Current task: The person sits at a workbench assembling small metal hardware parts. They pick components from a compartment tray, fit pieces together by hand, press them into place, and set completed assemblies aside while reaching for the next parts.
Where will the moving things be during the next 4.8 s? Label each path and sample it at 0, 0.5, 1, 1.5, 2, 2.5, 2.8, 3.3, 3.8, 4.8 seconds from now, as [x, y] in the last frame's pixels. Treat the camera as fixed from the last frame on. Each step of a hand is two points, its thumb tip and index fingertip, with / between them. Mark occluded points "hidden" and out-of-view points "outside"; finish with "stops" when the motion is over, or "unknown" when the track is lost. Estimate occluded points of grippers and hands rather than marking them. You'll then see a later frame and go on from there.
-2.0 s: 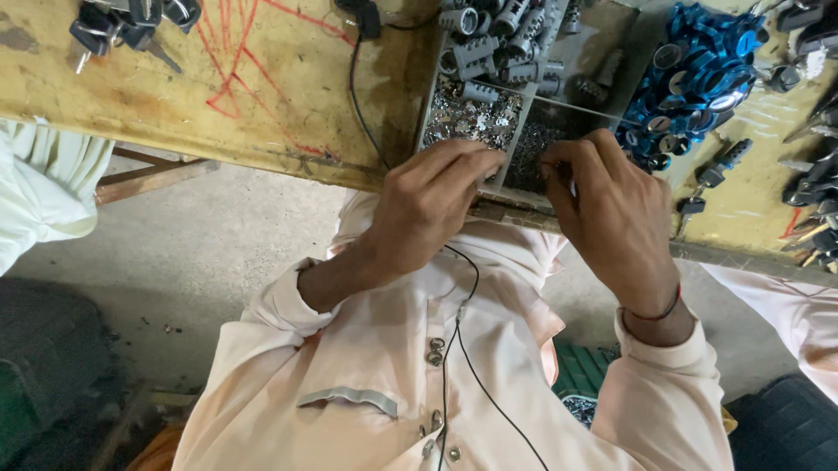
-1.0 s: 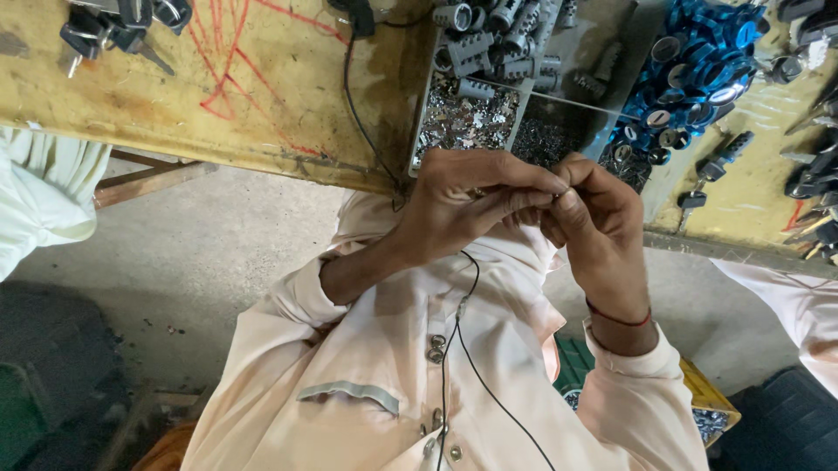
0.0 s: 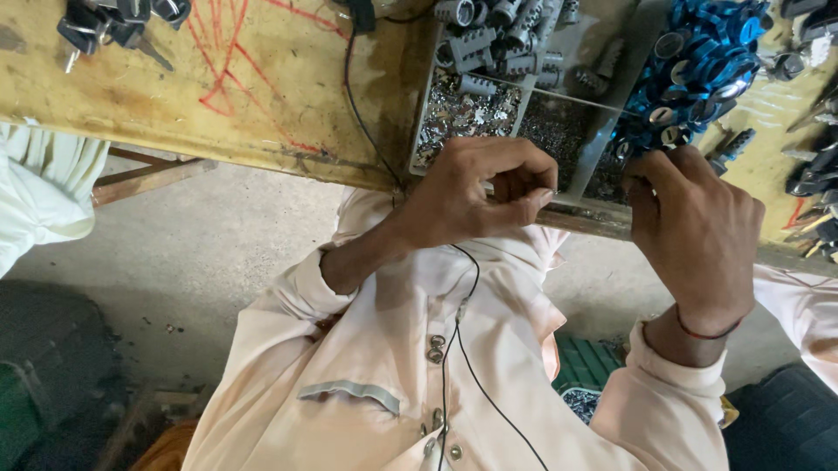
grey lock cylinder: hidden hidden hidden hidden hidden hidden [568, 132] [557, 202] [564, 207] [557, 195]
tiny metal plate: [551, 194] [559, 194] [568, 211] [564, 212] [536, 212] [526, 206] [528, 197] [546, 208] hidden hidden
left hand: [544, 198]/[546, 187] [554, 199]/[554, 184] [554, 219]/[560, 200] [553, 217]/[556, 197] [535, 219]/[540, 208] [517, 207]/[522, 202] [516, 199]/[523, 192] [536, 211]/[526, 206] [549, 216]/[532, 211] [551, 212]/[557, 189]
right hand: [634, 180]/[637, 183] [626, 194]/[642, 194] [569, 214]/[583, 215] [568, 219]/[573, 217] [546, 216]/[561, 207] unknown

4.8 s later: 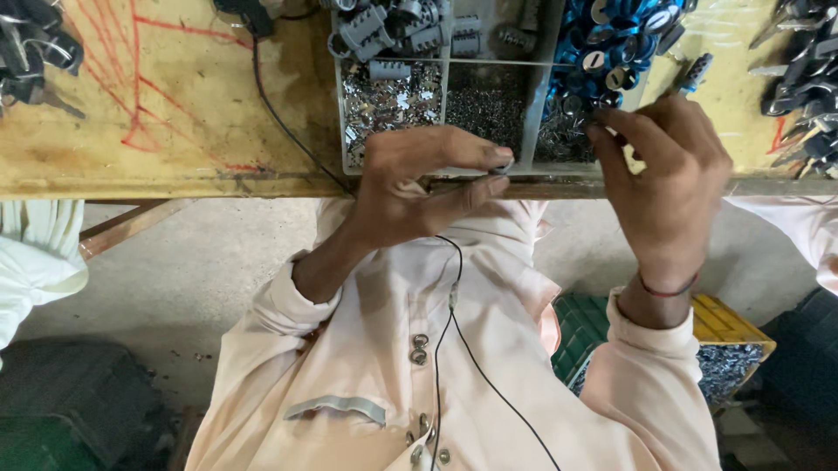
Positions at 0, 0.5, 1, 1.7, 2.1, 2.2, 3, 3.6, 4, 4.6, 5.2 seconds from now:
black-headed keys with lock cylinder: [691, 76] [691, 76] [691, 76] [691, 76] [691, 76] [691, 76] [732, 172] [502, 183] hidden hidden hidden
grey lock cylinder: [499, 165] [515, 181] [528, 175] [541, 212] [519, 189] [500, 175] [528, 191] hidden hidden hidden hidden
blue metal cap: hidden [596, 124] [614, 142] [554, 214] [537, 185] [516, 172] [543, 188] [513, 202] hidden hidden hidden
left hand: [497, 183]/[497, 158] [514, 199]/[513, 187] [513, 201]/[532, 182] [548, 219]/[587, 187] [530, 197]/[540, 164] [516, 185]/[520, 152] [530, 197]/[537, 166] [515, 217]/[506, 187] [435, 180]/[420, 172] [406, 146]/[405, 136] [400, 151]/[401, 135]
right hand: [605, 134]/[608, 121] [610, 130]/[614, 120] [616, 150]/[609, 133] [566, 209]/[580, 155] [667, 149]/[677, 135] [694, 135]/[723, 113] [703, 179]/[751, 173] [487, 230]/[524, 159] [531, 144]/[552, 117] [482, 141]/[496, 125] [483, 145]/[486, 131]

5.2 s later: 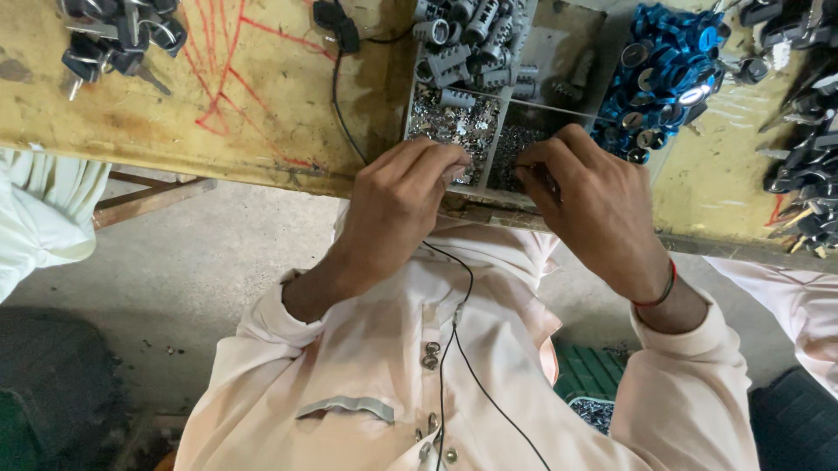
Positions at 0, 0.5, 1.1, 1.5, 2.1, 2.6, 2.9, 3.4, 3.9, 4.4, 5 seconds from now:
tiny metal plate: hidden [523, 188] [545, 185] [549, 190] [536, 205] [532, 195] [533, 199] [541, 199] [545, 212] [548, 212] [535, 235]
left hand: [453, 172]/[460, 159] [515, 195]/[516, 178] [530, 195]/[536, 174] [532, 198]/[541, 171] [529, 213]/[531, 200] [524, 198]/[526, 187] [526, 200]/[526, 189] [534, 203]/[532, 191] [530, 210]/[539, 204] [536, 217]/[541, 204] [525, 238]/[534, 227]
right hand: [523, 179]/[528, 168] [555, 173]/[562, 169] [557, 188]/[561, 180] [560, 185]/[573, 188] [583, 208]/[598, 199] [601, 183]/[611, 182] [601, 185]/[609, 181] [600, 207]/[612, 206] [546, 217]/[565, 213] [549, 215]/[574, 211] [536, 237]/[554, 229]

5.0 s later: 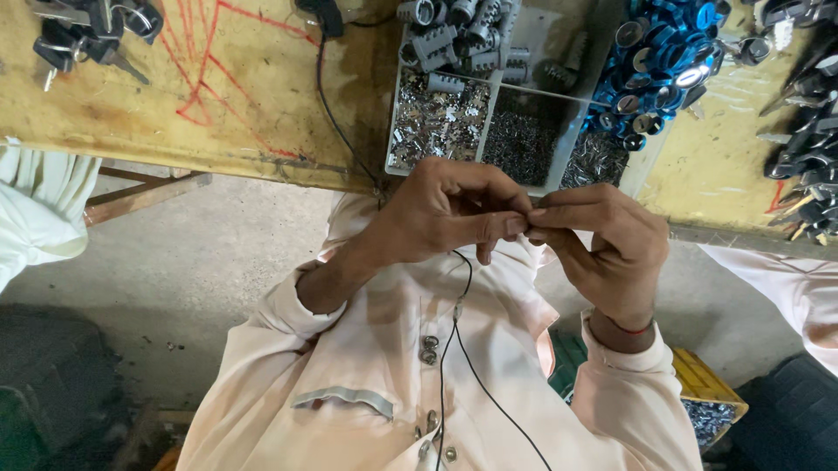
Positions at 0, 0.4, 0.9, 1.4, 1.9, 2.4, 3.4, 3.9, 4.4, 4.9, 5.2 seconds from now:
grey lock cylinder: hidden hidden hidden hidden [539, 163] [531, 187] [512, 172] [515, 180] [547, 192] [533, 197] [533, 199]
tiny metal plate: [528, 222] [520, 222] [516, 191] [515, 196] [519, 187] hidden hidden hidden hidden hidden hidden
left hand: [517, 225]/[527, 214] [512, 229]/[525, 220] [505, 202]/[511, 197] [505, 201]/[510, 193] [506, 185]/[516, 180] [517, 192]/[510, 188] [505, 191]/[510, 165] [510, 188]/[515, 178] [505, 212]/[535, 197] [502, 219]/[529, 201] [510, 225]/[524, 210]
right hand: [529, 225]/[547, 216] [519, 234]/[537, 217] [625, 175]/[646, 162] [517, 67]/[523, 54] [545, 180]/[550, 151] [549, 176]/[544, 168] [703, 154]/[710, 138] [617, 141]/[627, 137] [576, 203]/[586, 179] [567, 203]/[572, 177] [564, 200]/[567, 186]

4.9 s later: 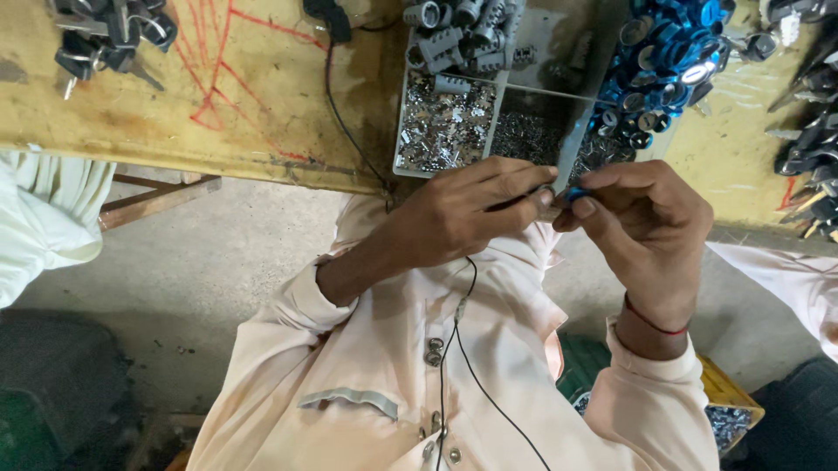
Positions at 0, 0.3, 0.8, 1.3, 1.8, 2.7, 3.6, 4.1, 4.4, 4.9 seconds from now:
grey lock cylinder: [547, 195] [547, 197] [536, 185] [524, 170] [523, 171] [541, 189] hidden hidden hidden hidden
blue metal cap: [575, 195] [572, 194] [557, 183] [540, 171] [539, 172] [556, 190] [717, 175] hidden hidden hidden
black-headed keys on ring: hidden hidden hidden hidden hidden [818, 153] [709, 181] [694, 148] stops
left hand: [515, 218]/[544, 199] [524, 223]/[538, 208] [539, 230]/[561, 199] [530, 178]/[542, 151] [529, 178]/[545, 151] [535, 201]/[561, 172] [555, 229]/[570, 176] [454, 156]/[449, 152] [451, 155]/[446, 152] [473, 166]/[477, 153]
right hand: [582, 200]/[587, 174] [579, 198]/[581, 184] [552, 214]/[567, 182] [743, 138]/[772, 123] [765, 144]/[801, 117] [766, 187]/[781, 179] [684, 197]/[719, 146] [579, 170]/[580, 159] [526, 166]/[537, 156] [543, 156]/[551, 146]

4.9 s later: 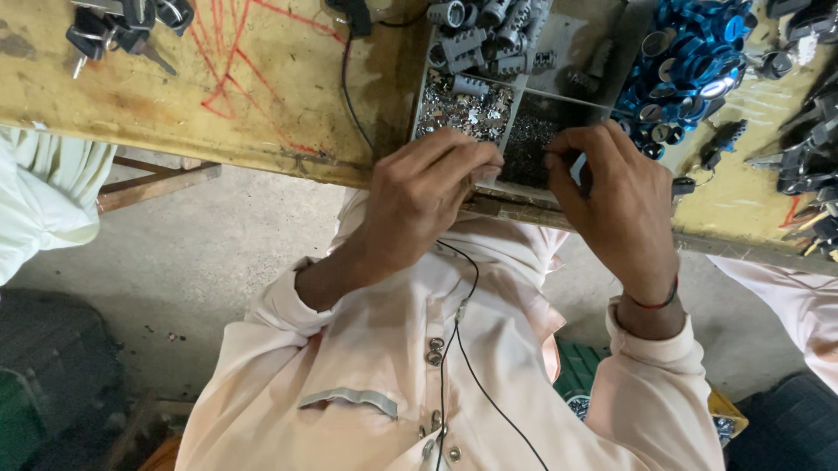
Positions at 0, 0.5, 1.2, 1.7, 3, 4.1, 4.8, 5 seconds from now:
tiny metal plate: [496, 171] [558, 198] [558, 210] [549, 189] [562, 206] [547, 226] [536, 207] [532, 205]
left hand: [487, 169]/[492, 156] [542, 194]/[559, 181] [545, 217]/[548, 192] [542, 194]/[543, 181] [545, 207]/[556, 198] [539, 233]/[546, 216] [523, 210]/[530, 205] [521, 207]/[528, 201]
right hand: [555, 162]/[564, 153] [564, 200]/[561, 190] [564, 207]/[588, 184] [618, 180]/[629, 175] [560, 213]/[575, 209] [557, 226]/[567, 221] [589, 97]/[580, 70] [572, 68]/[579, 43]

